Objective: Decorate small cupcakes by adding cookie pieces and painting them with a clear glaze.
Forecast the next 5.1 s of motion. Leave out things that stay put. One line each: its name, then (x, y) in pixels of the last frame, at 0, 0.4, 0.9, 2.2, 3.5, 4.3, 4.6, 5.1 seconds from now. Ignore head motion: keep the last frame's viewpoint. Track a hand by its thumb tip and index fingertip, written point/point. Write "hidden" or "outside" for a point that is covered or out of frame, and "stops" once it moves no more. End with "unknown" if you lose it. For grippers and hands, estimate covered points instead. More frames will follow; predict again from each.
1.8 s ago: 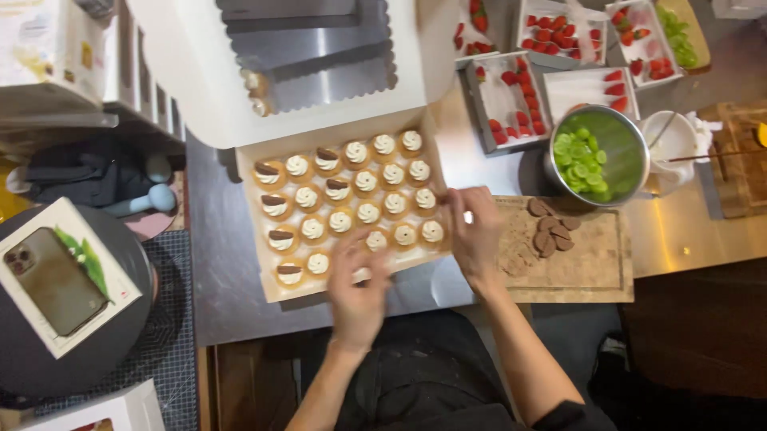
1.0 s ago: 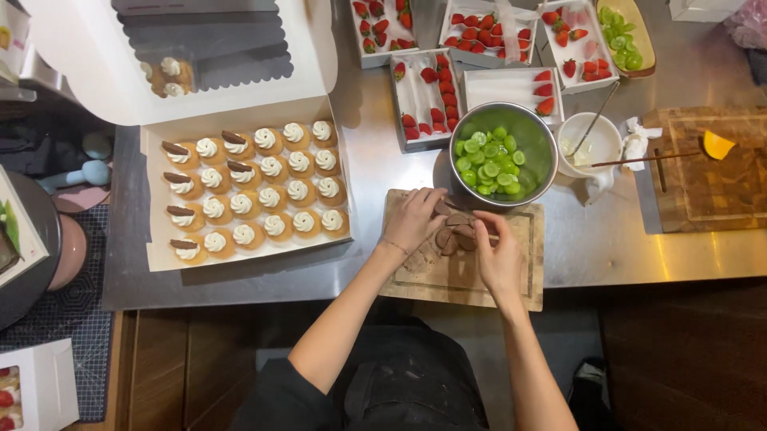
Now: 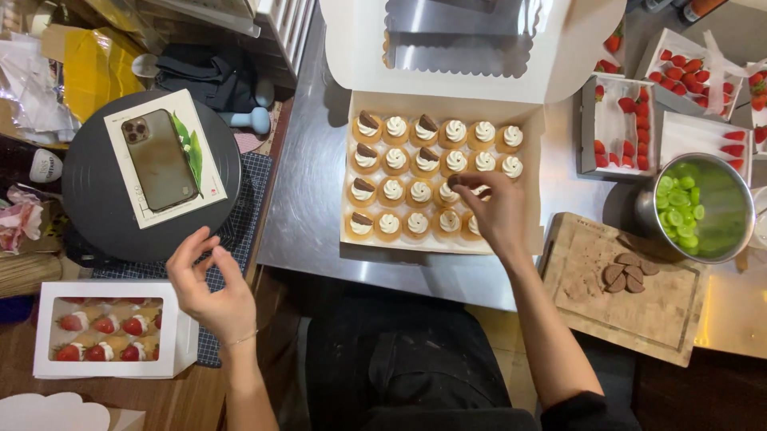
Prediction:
half chocolate cookie piece: (455, 181) (422, 180) (425, 180) (434, 189) stops
half chocolate cookie piece: hidden hidden hidden (619, 262) (424, 213) (433, 223) stops
left hand: (221, 247)/(205, 232) (252, 235)/(243, 219) (249, 241)/(241, 228) (602, 279)/(619, 255) (310, 250)/(308, 238) (607, 271)/(620, 258) (595, 253)/(606, 251) (591, 253)/(601, 248)
right hand: (459, 187)/(463, 178) (425, 187)/(427, 178) (427, 187)/(430, 179) (612, 267)/(610, 255) (426, 218)/(427, 210) (665, 292)/(678, 275) (677, 306)/(674, 291) (641, 271)/(635, 260)

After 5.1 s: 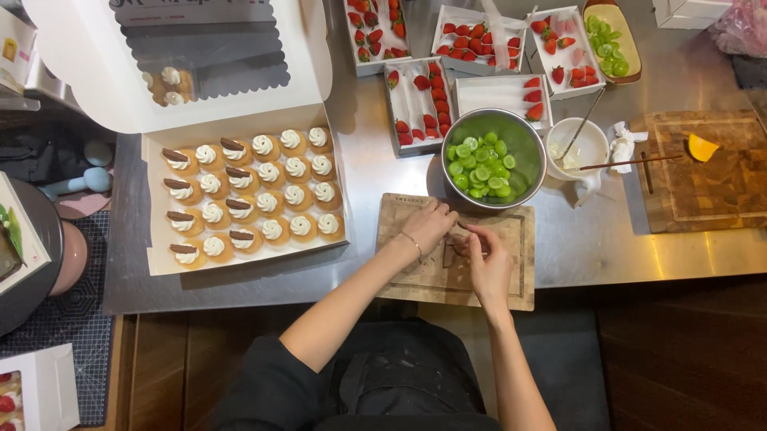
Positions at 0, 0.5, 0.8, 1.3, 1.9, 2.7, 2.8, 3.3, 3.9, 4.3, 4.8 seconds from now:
half chocolate cookie piece: (461, 224) (407, 206) (317, 128) (311, 133) (310, 131) (304, 134) stops
half chocolate cookie piece: hidden hidden hidden hidden hidden hidden (450, 211) (422, 210) (321, 163) (322, 165) (314, 163)
left hand: (444, 229)/(449, 222) (383, 220)/(377, 197) (228, 214)/(225, 203) (204, 215)/(201, 206) (211, 214)/(206, 203) (449, 218)/(448, 205) (449, 220)/(443, 206) (387, 252)/(374, 224) (252, 242)/(249, 228) (251, 241)/(249, 226) (356, 258)/(355, 238)
right hand: (471, 235)/(468, 227) (413, 205)/(415, 195) (324, 133)/(329, 124) (320, 136)/(321, 126) (320, 135)/(320, 122) (484, 264)/(484, 254) (471, 247)/(467, 239) (420, 209)/(424, 203) (323, 167)/(324, 158) (323, 169)/(325, 161) (404, 193)/(399, 177)

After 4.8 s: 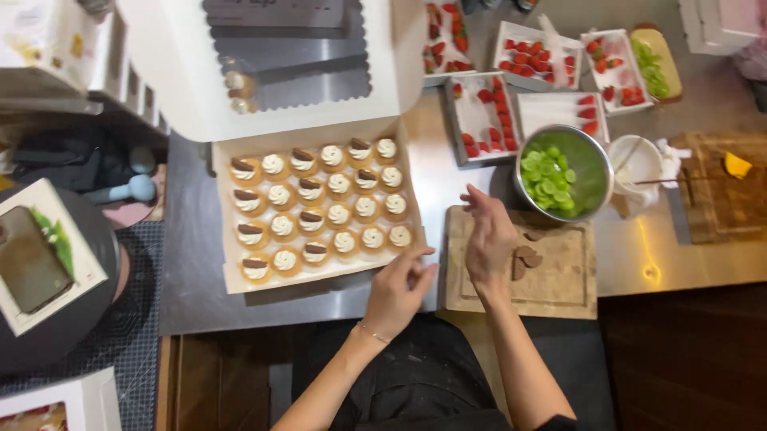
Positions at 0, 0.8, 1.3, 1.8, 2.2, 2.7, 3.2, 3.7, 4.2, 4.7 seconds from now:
half chocolate cookie piece: hidden hidden (469, 210) (384, 195) (381, 198) (384, 208) stops
half chocolate cookie piece: hidden hidden hidden hidden hidden hidden hidden (472, 249) (393, 232) (393, 232)
left hand: (435, 272)/(431, 251) (525, 271)/(543, 257) (425, 292)/(419, 270) (340, 275)/(332, 258) (333, 275)/(327, 259) (466, 283)/(466, 260) (521, 248)/(524, 242) (475, 266)/(465, 250) (344, 331)/(344, 320) (335, 320)/(335, 309)
right hand: (480, 205)/(473, 188) (531, 267)/(529, 245) (468, 210)/(471, 196) (389, 197)/(390, 187) (387, 201)/(388, 191) (525, 250)/(518, 245) (569, 289)/(566, 279) (481, 253)/(477, 242) (396, 237)/(396, 229) (396, 239)/(397, 231)

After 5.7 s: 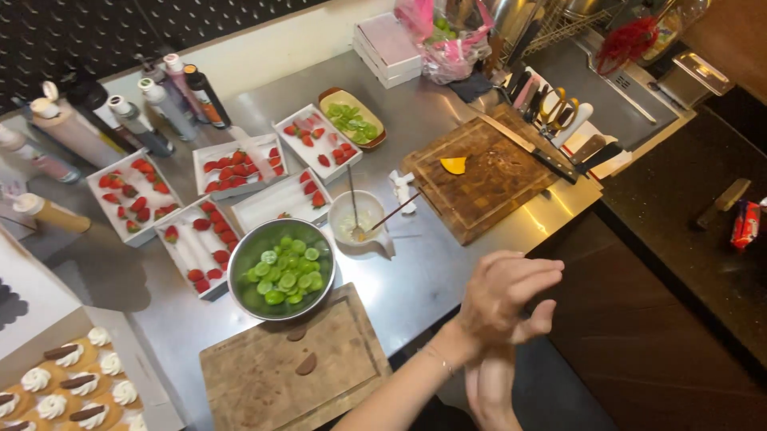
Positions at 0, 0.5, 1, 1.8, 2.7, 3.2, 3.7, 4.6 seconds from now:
steel bowl of green grapes: (282, 269) (282, 269) (282, 269) (282, 269) (419, 277) (453, 253) (455, 260) (455, 260)
oval ceramic dish of grape slices: (351, 119) (351, 119) (351, 119) (351, 119) (351, 119) (351, 119) (380, 118) (336, 322)
light wooden cutting board: (295, 365) (295, 365) (295, 365) (295, 365) (312, 352) (319, 314) (315, 305) (315, 305)
left hand: (532, 285)/(525, 253) (532, 234)/(545, 219) (583, 176)/(578, 147) (469, 309)/(467, 281) (285, 419)/(316, 423) (307, 394)/(333, 385) outside (278, 402)/(277, 383)
right hand: (472, 320)/(465, 304) (472, 269)/(447, 275) (587, 234)/(588, 211) (489, 294)/(462, 261) (478, 312)/(471, 311) (500, 281)/(490, 284) (404, 144)/(410, 138) (403, 317)/(391, 304)

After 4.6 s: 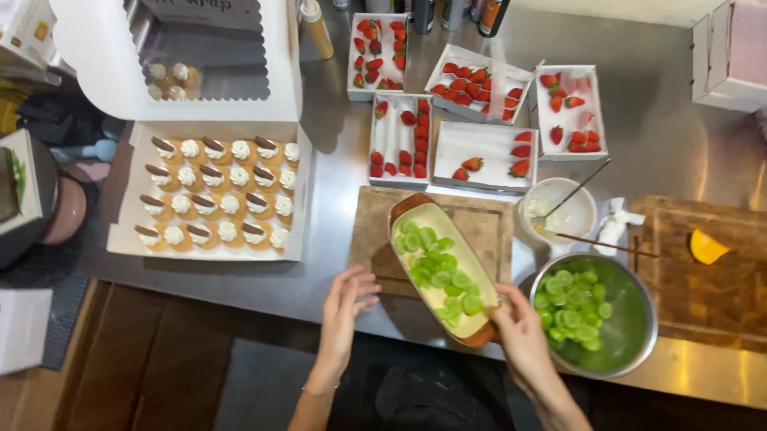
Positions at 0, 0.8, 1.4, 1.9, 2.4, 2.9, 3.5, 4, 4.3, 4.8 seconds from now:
oval ceramic dish of grape slices: (443, 268) (362, 237) stops
wooden-handled glaze brush: (602, 244) (602, 244) (602, 244) (583, 210) (612, 228) (580, 244) (521, 233) (368, 163) (212, 152) (99, 149)
green grape slice: hidden hidden hidden hidden hidden hidden (368, 211) (301, 219) (222, 216) (164, 213)
left hand: (354, 282)/(359, 267) (497, 355)/(513, 319) (669, 366)/(670, 356) (356, 244)/(364, 237) (334, 207)/(340, 192) (349, 215)/(359, 202) (369, 220)/(366, 206) (286, 231)/(288, 203) (202, 230)/(213, 203) (142, 224)/(156, 203)
right hand: (490, 305)/(487, 285) (548, 326)/(488, 285) (748, 358)/(729, 341) (586, 208)/(582, 213) (623, 218)/(606, 224) (619, 250)/(592, 252) (566, 232)/(541, 238) (384, 145)/(384, 160) (200, 138)/(235, 149) (80, 134)/(119, 151)

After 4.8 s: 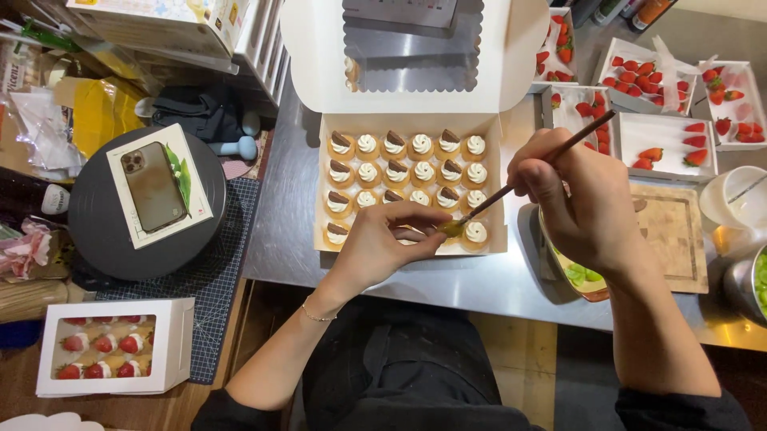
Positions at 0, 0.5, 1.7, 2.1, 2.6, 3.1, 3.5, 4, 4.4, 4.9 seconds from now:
wooden-handled glaze brush: (531, 171) (534, 154) (599, 212) (604, 214) (620, 227) (747, 313) outside outside outside (705, 180)
green grape slice: (448, 229) (433, 220) (338, 146) (334, 148) (330, 147) (342, 143) stops
green grape slice: hidden hidden hidden hidden hidden hidden hidden hidden (604, 218) (535, 233)
left hand: (440, 241)/(447, 218) (420, 230)/(427, 209) (334, 150)/(332, 146) (333, 148)/(332, 145) (329, 148)/(328, 145) (451, 157)/(449, 143) (668, 179)/(665, 173) (575, 232)/(577, 211) (601, 225)/(599, 211) (530, 246)/(534, 224)
right hand: (530, 157)/(528, 171) (543, 137)/(534, 158) (666, 229)/(631, 237) (679, 234)/(642, 245) (695, 251)/(662, 256) outside/(754, 325) outside outside outside (669, 167)/(648, 182)

